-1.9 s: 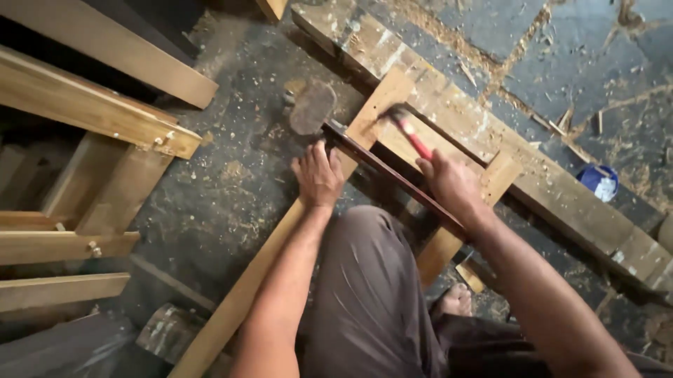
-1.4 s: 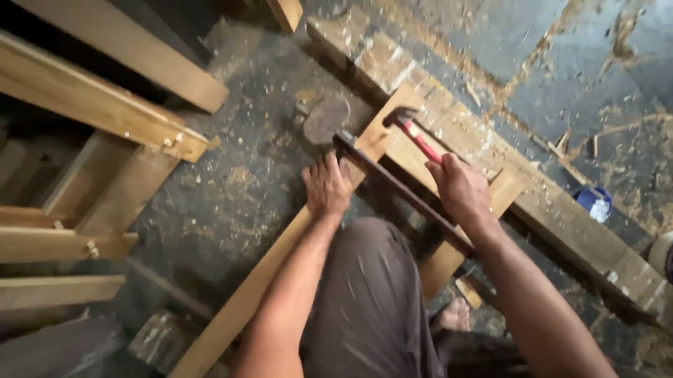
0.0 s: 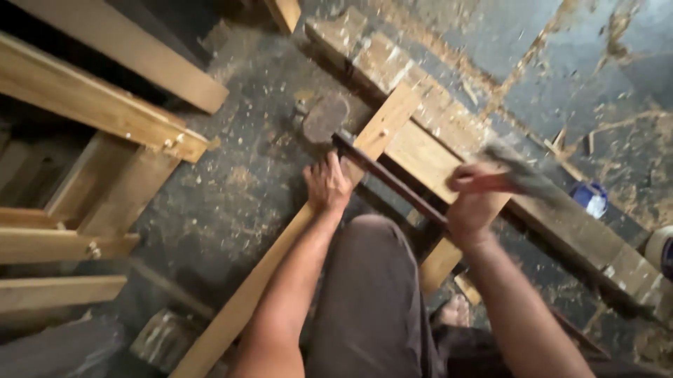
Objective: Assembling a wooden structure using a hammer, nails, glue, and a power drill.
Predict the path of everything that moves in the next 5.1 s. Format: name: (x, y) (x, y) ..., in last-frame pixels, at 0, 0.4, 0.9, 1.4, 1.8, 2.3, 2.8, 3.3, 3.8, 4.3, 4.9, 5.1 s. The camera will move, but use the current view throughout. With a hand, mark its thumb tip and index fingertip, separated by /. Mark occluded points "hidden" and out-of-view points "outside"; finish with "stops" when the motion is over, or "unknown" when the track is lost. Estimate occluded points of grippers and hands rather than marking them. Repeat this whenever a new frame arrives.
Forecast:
red-handled claw hammer: (494, 183) (431, 164) (579, 253) (524, 281) (533, 268) stops
small wooden peg: hidden hidden hidden (549, 148) (549, 148) (566, 145) (617, 221) (625, 223) (626, 228) (626, 231) (617, 197) (556, 180)
left hand: (346, 157)/(336, 153) (348, 156)/(339, 153) (339, 151)/(331, 143) (514, 158)/(502, 131) (496, 161)/(490, 137) (498, 164)/(491, 142) (510, 167)/(503, 146) (514, 166)/(507, 147) (515, 165)/(506, 147) (515, 166)/(505, 149) (541, 168)/(544, 153) (551, 190)/(563, 156)
right hand: (462, 169)/(460, 164) (443, 172)/(446, 173) (588, 272)/(600, 272) (550, 279)/(558, 277) (589, 180)/(589, 180) (566, 162)/(564, 144) (627, 220)/(626, 224) (622, 223)/(624, 227) (636, 229)/(631, 236) (632, 231)/(633, 240) (625, 192)/(623, 198) (548, 180)/(552, 182)

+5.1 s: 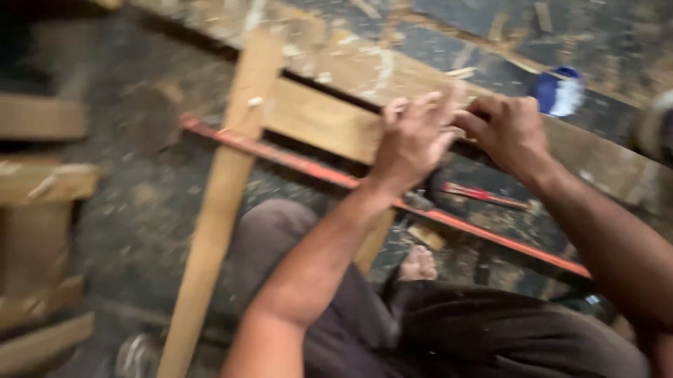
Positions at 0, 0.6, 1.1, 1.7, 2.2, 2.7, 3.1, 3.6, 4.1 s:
red-handled claw hammer: (475, 194) (478, 182) (506, 181) (342, 106) (243, 112) (256, 122) (261, 123) (267, 103) (282, 66)
small wooden peg: (459, 119) (322, 97) (217, 80) (225, 77) (223, 64) (225, 72) (226, 79) stops
left hand: (455, 132)/(457, 88) (234, 61)/(231, 50) (213, 76)/(206, 72) (231, 77)/(227, 72) (223, 73)/(226, 70) (224, 77)/(226, 72) (178, 85)/(150, 50) stops
right hand: (459, 113)/(469, 112) (507, 188)/(505, 170) (514, 195)/(526, 187) (362, 131)/(374, 123) (264, 135)/(290, 149) (274, 138)/(296, 139) (285, 142)/(293, 136) (291, 129)/(303, 119) (302, 112)/(319, 112)

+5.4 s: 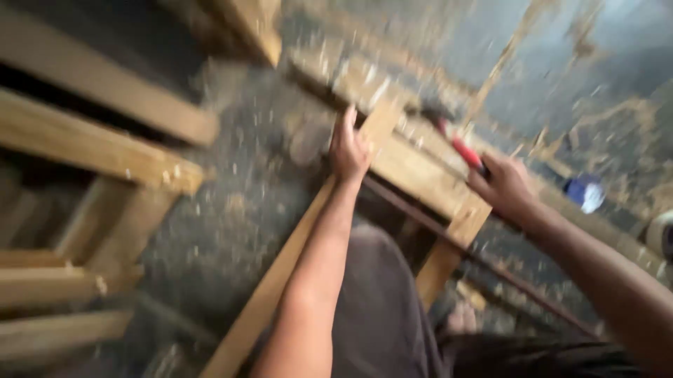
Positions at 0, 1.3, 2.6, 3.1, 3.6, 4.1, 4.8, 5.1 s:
red-handled claw hammer: (465, 151) (504, 257) (524, 269) stops
left hand: (354, 129)/(351, 104) (360, 128)/(356, 112) (359, 135)/(358, 118) (363, 135)/(361, 119) (367, 130)/(365, 115) (368, 134)/(367, 119) stops
right hand: (468, 170)/(481, 173) (533, 267)/(531, 263) (616, 208)/(602, 204) (570, 178)/(574, 178) (531, 166)/(533, 158) (553, 159)/(542, 151) (561, 161)/(553, 148) (558, 164)/(558, 162)

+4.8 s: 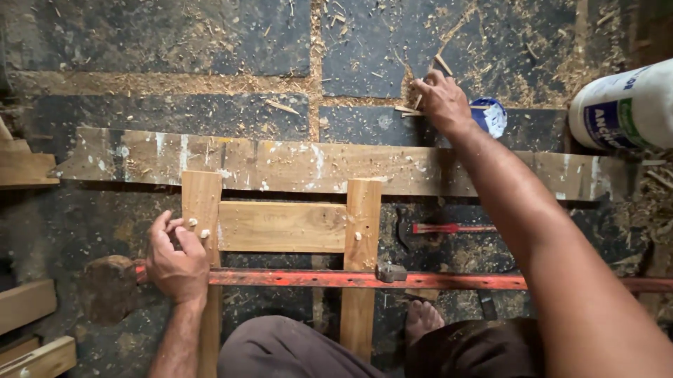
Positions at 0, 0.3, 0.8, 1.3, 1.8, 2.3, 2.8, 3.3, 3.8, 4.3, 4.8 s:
small wooden peg: hidden hidden hidden hidden (497, 134) (507, 130) (520, 127) (549, 131) (531, 121) (516, 129) (507, 127)
right hand: (428, 96)/(413, 85) (427, 99)/(427, 96) (440, 95)/(439, 95) (427, 88)/(426, 87) (502, 133)/(503, 130) (505, 128)/(512, 125) (518, 124)/(519, 122) (554, 131)/(556, 129) (532, 126)/(535, 122) (522, 128)/(522, 123) (513, 127)/(520, 129)

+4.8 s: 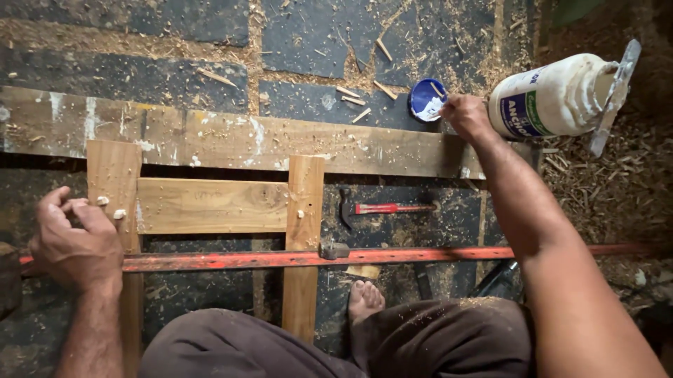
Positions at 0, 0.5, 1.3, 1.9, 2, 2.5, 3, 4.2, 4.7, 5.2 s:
red-handled claw hammer: (385, 208) (385, 208) (385, 208) (387, 203) (387, 202) (389, 198) (405, 202) (393, 229) (377, 216) (420, 233)
small wooden peg: (437, 110) (425, 115) (432, 104) (357, 235) (355, 235) (307, 207) (317, 211) (313, 218) stops
left hand: (78, 216)/(72, 202) (88, 214)/(81, 199) (91, 204)/(81, 189) (349, 257)/(354, 227) (347, 250)/(354, 222) (313, 210)/(307, 201) (322, 213)/(318, 207) (292, 225)/(286, 207) (281, 225)/(273, 206) (278, 225)/(270, 204)
right hand: (442, 110)/(448, 113) (429, 107)/(427, 108) (443, 100)/(443, 102) (356, 235)/(357, 231) (356, 234)/(357, 229) (397, 223)/(399, 200) (411, 227)/(416, 216) (401, 264)/(402, 239) (396, 248)/(408, 236) (403, 256)/(407, 240)

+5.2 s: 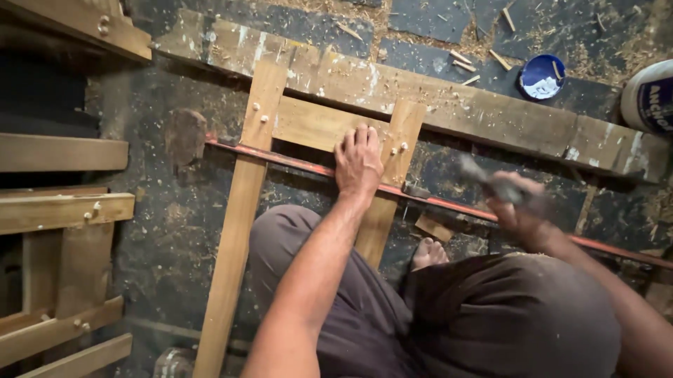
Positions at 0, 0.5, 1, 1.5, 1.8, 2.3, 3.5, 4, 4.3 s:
red-handled claw hammer: (503, 189) (457, 168) (484, 171) (457, 165) (451, 172) (463, 177) (492, 170) stops
left hand: (372, 150)/(370, 132) (375, 147)/(371, 132) (374, 146)/(370, 132) (375, 145)/(370, 130) (375, 145)/(370, 131) (375, 144)/(369, 128) (211, 135)/(192, 114) (170, 128)/(184, 149) (175, 127)/(179, 156)
right hand: (479, 192)/(487, 183) (467, 189)/(484, 187) (476, 184)/(486, 181) (466, 187)/(484, 184) (465, 189)/(476, 184) (459, 191)/(476, 187) (504, 206)/(512, 203) (520, 228)/(531, 231) (519, 230)/(535, 232)

